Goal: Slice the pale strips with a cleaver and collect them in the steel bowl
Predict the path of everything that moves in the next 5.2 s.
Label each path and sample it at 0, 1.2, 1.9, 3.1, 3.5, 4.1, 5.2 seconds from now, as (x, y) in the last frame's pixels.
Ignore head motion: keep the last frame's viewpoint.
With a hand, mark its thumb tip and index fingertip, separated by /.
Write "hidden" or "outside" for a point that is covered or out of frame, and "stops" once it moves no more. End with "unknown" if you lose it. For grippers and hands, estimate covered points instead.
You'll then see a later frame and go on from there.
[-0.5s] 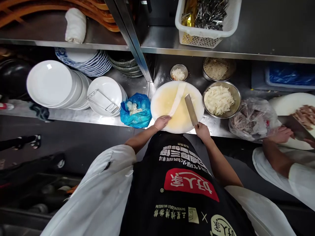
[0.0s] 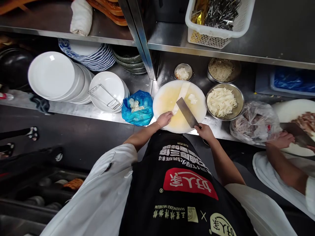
steel cleaver: (188, 113) (182, 115) (197, 125) (193, 119) (190, 120) hidden (195, 101)
long flat pale strip: (181, 96) (183, 93) (182, 94) (182, 93) (178, 100) (172, 109) (176, 103)
left hand: (170, 119)/(173, 116) (171, 118)/(173, 118) (168, 111)/(170, 109) (176, 109)/(181, 103) (169, 114)/(171, 114) (164, 123)/(166, 123) (163, 116)/(166, 116)
right hand: (195, 127)/(196, 130) (189, 124)/(193, 126) (205, 137)/(208, 141) (200, 131)/(201, 135) (198, 132)/(199, 135) unknown

